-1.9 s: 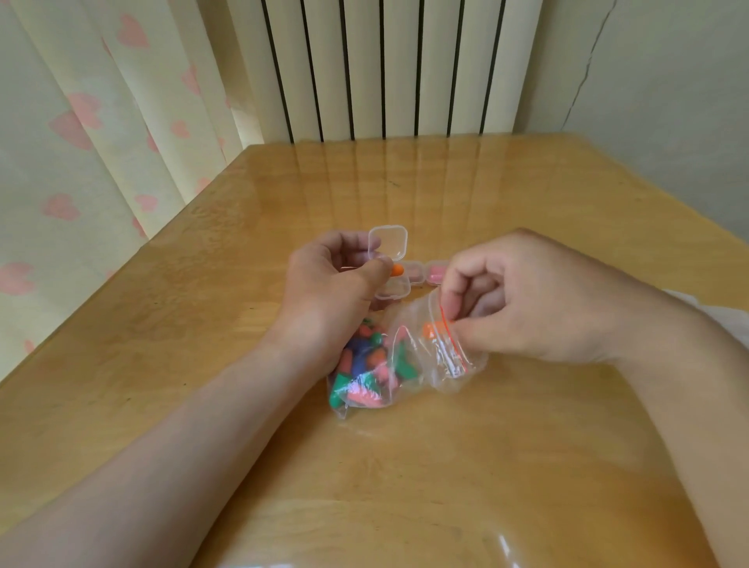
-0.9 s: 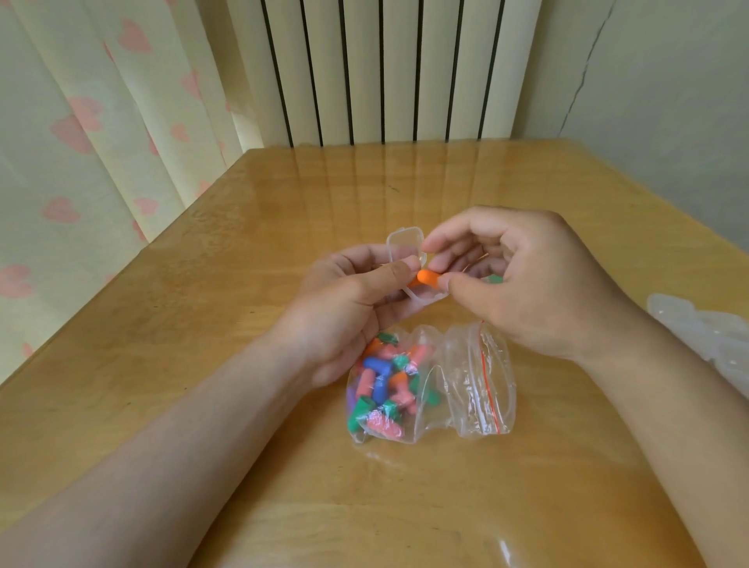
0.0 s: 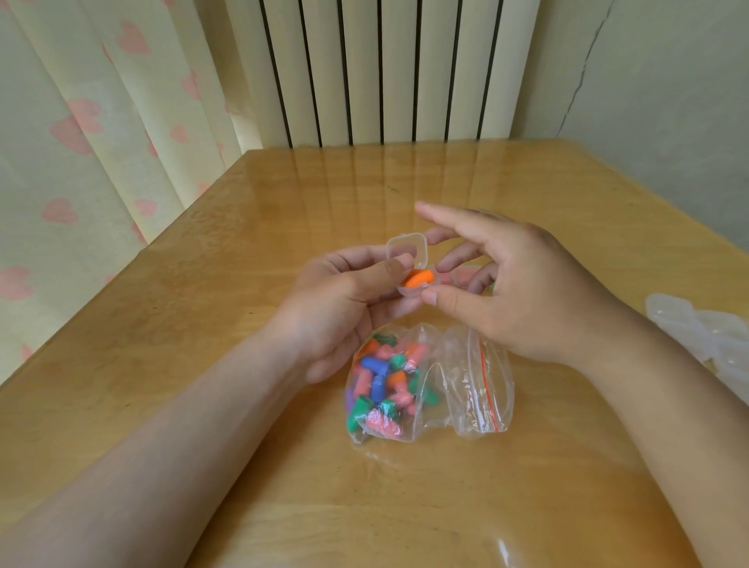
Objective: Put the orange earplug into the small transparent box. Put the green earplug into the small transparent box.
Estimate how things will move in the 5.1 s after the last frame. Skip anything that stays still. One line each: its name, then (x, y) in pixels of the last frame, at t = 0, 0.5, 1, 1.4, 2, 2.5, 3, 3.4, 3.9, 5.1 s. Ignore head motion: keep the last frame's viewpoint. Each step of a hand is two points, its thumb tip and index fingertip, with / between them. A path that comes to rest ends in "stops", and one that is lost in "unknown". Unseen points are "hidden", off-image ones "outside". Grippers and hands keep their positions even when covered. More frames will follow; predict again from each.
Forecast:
small transparent box: (413, 265) (428, 266) (428, 269) (427, 272) (466, 233) (500, 221) (439, 255) (372, 287) (343, 299) (339, 298)
orange earplug: (420, 279) (426, 266) (426, 269) (426, 272) (467, 235) (502, 222) (441, 258) (372, 287) (343, 300) hidden
left hand: (409, 265)/(423, 260) (422, 277)/(425, 252) (424, 278)/(426, 254) (424, 281)/(429, 259) (347, 258)/(366, 222) (306, 252)/(325, 211) (363, 260)/(375, 233) (369, 294)/(364, 282) (331, 305)/(333, 295) (350, 275)/(346, 275)
right hand: (423, 290)/(415, 200) (424, 269)/(422, 253) (430, 270)/(425, 263) (428, 272)/(429, 265) (456, 240)/(468, 225) (494, 223)/(499, 209) (433, 266)/(438, 251) (416, 289)/(385, 277) (401, 315)/(360, 302) (427, 286)/(387, 302)

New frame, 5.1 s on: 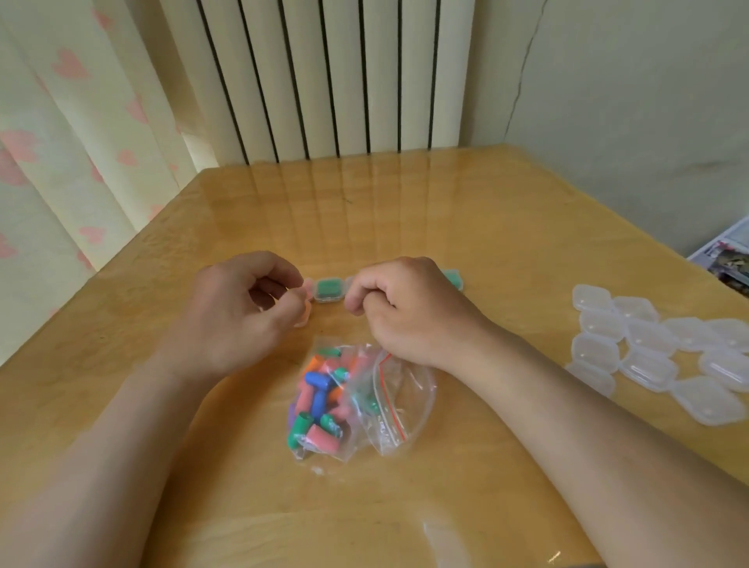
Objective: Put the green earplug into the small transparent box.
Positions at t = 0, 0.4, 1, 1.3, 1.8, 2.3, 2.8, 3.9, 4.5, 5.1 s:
small transparent box: (591, 379) (597, 384) (605, 389) (582, 338) (391, 273) (382, 272) (386, 274) (370, 282) stops
clear bag of earplugs: (359, 401) (359, 401) (359, 401) (359, 401) (359, 401) (359, 401) (359, 401) (359, 401) (374, 375) (363, 382)
left hand: (307, 288)/(303, 289) (502, 344)/(498, 329) (595, 384)/(570, 370) (570, 357)/(575, 341) (399, 294)/(383, 251) (382, 275)/(375, 268) (380, 278)/(374, 274) (355, 260)/(359, 252) (353, 259)/(358, 250) (362, 260)/(368, 252)
right hand: (381, 294)/(345, 312) (505, 225)/(473, 227) (575, 201)/(554, 191) (568, 207)/(531, 205) (398, 253)/(401, 280) (387, 266)/(390, 261) (385, 285)/(380, 264) (448, 348)/(437, 364) (403, 352)/(389, 363) (378, 368)/(374, 366)

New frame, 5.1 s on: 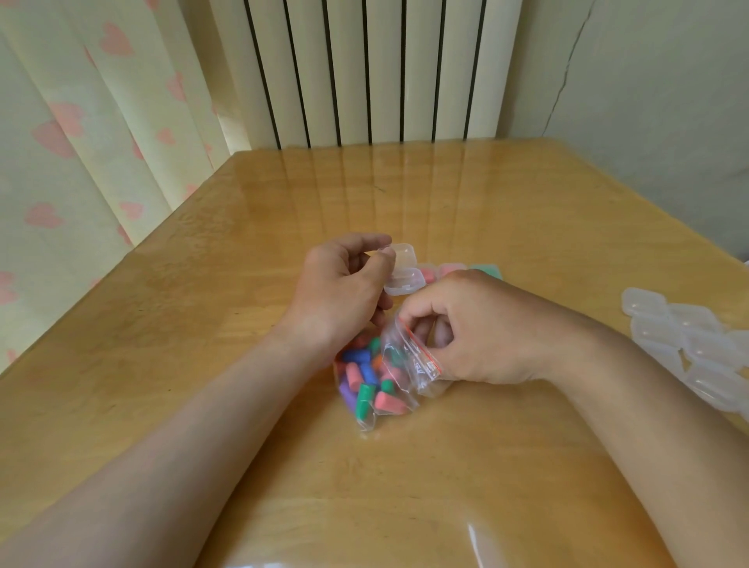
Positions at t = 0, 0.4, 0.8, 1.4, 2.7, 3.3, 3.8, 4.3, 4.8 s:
small transparent box: (401, 269) (401, 266) (406, 271) (418, 273) (403, 273) (406, 265) (413, 265) (403, 253) (415, 251)
clear bag of earplugs: (389, 372) (394, 370) (413, 366) (413, 366) (400, 372) (418, 366) stops
green earplug: hidden (426, 348) (439, 264) (417, 281) (409, 284) (412, 273) (417, 273) (406, 262) (406, 263)
green earplug: hidden hidden hidden (410, 361) hidden (458, 280) (423, 286) (414, 274) (423, 264)
left hand: (390, 247)/(396, 239) (387, 249)/(393, 237) (399, 257)/(398, 229) (408, 263)/(413, 252) (400, 284)/(404, 265) (409, 277)/(403, 256) (409, 272)/(409, 255) (399, 255)/(403, 241) (403, 252)/(417, 242)
right hand: (403, 359)/(399, 357) (424, 358)/(429, 344) (437, 279)/(442, 267) (415, 290)/(413, 276) (415, 347)/(421, 362) (469, 276)/(456, 272) (443, 286)/(430, 281) (436, 271)/(425, 251) (416, 281)/(415, 198)

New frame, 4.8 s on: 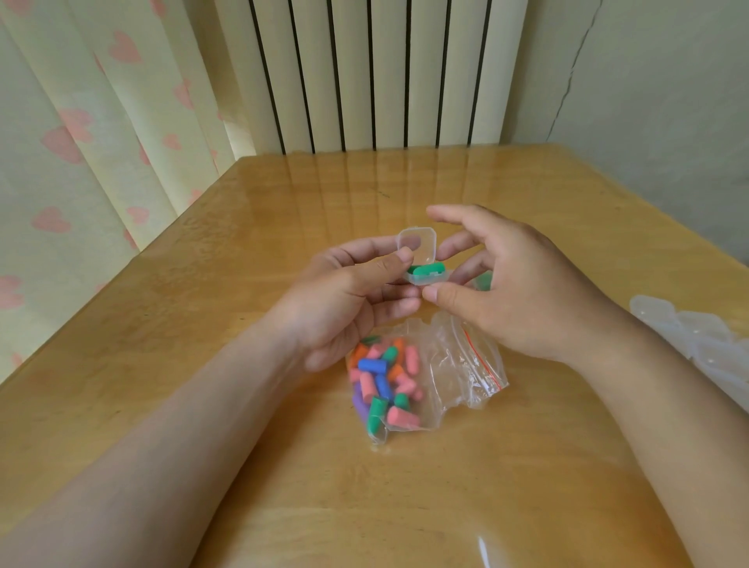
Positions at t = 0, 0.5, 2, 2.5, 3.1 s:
small transparent box: (421, 258) (434, 272) (375, 310) (364, 307) (363, 305)
green earplug: (429, 271) (436, 272) (376, 312) (366, 310) (364, 306)
left hand: (409, 259)/(422, 248) (419, 278)/(420, 262) (294, 260)/(317, 252) (300, 263)/(320, 256) (301, 265)/(324, 259)
right hand: (422, 288)/(422, 205) (427, 283)/(438, 263) (380, 315)/(373, 308) (374, 315)/(361, 303) (374, 307)/(366, 302)

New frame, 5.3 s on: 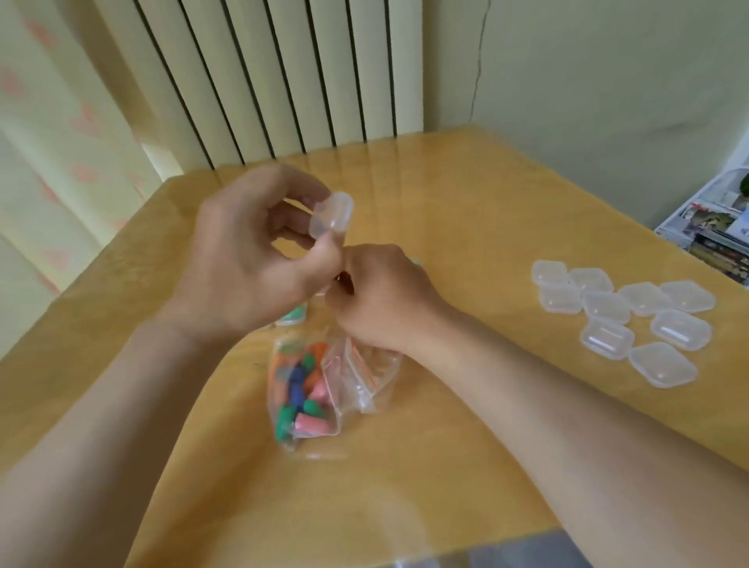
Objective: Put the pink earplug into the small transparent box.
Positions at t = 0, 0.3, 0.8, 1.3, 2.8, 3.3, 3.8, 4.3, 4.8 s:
small transparent box: (331, 217) (309, 261) (302, 270) (285, 262) (306, 278) (305, 276) (315, 285) (326, 278) (318, 277)
pink earplug: hidden hidden hidden hidden hidden (336, 331) (322, 281) (323, 287) (327, 285)
left hand: (340, 230)/(329, 205) (313, 280)/(308, 247) (311, 282)/(304, 246) (253, 236)/(263, 231) (293, 268)/(304, 247) (292, 267)/(303, 244) (306, 266)/(314, 259) (314, 274)/(318, 267) (325, 290)/(312, 268)
right hand: (328, 278)/(334, 297) (333, 260)/(307, 255) (326, 281)/(308, 252) (312, 295)/(303, 261) (328, 368)/(327, 353) (337, 331)/(335, 333) (324, 282)/(324, 284) (322, 296)/(319, 284) (350, 309)/(346, 314)

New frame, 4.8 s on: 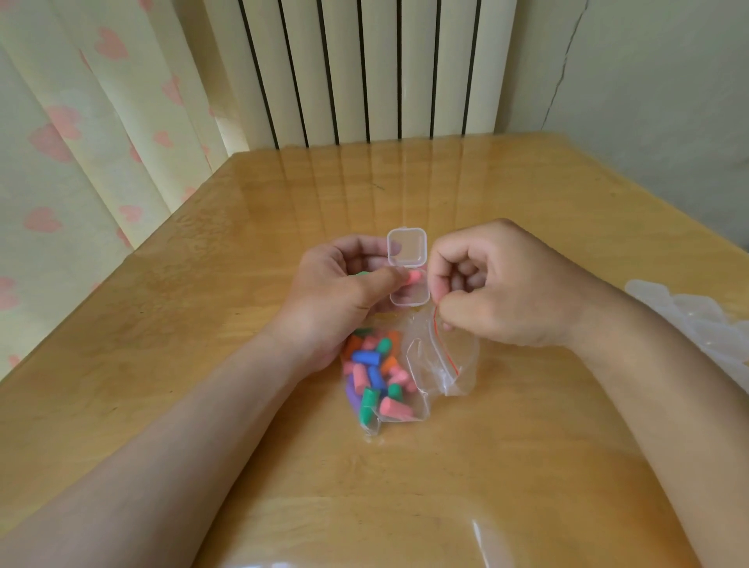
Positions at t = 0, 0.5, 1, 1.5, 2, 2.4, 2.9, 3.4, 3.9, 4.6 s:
small transparent box: (407, 267) (405, 268) (408, 271) (399, 266) (411, 262) (411, 262) (400, 247) (412, 253) (419, 264) (408, 272)
pink earplug: (413, 276) (411, 276) (414, 278) (411, 273) (414, 274) (406, 276) (404, 257) hidden hidden hidden
pink earplug: hidden hidden hidden (434, 340) (435, 269) (417, 278) (409, 267) (413, 261) (419, 263) (408, 272)
left hand: (411, 281)/(399, 257) (407, 279)/(394, 259) (406, 281)/(396, 263) (410, 275)/(395, 258) (406, 268)/(402, 258) (408, 263)/(410, 258) (393, 248)/(399, 244) (398, 249)/(416, 246) (409, 268)/(404, 252) (403, 277)/(402, 262)
right hand: (448, 305)/(442, 309) (427, 368)/(424, 376) (413, 374)/(401, 375) (435, 342)/(427, 340) (434, 263)/(413, 255) (413, 282)/(412, 264) (426, 268)/(419, 251) (417, 258)/(413, 204) (421, 251)/(415, 253) (408, 270)/(404, 267)

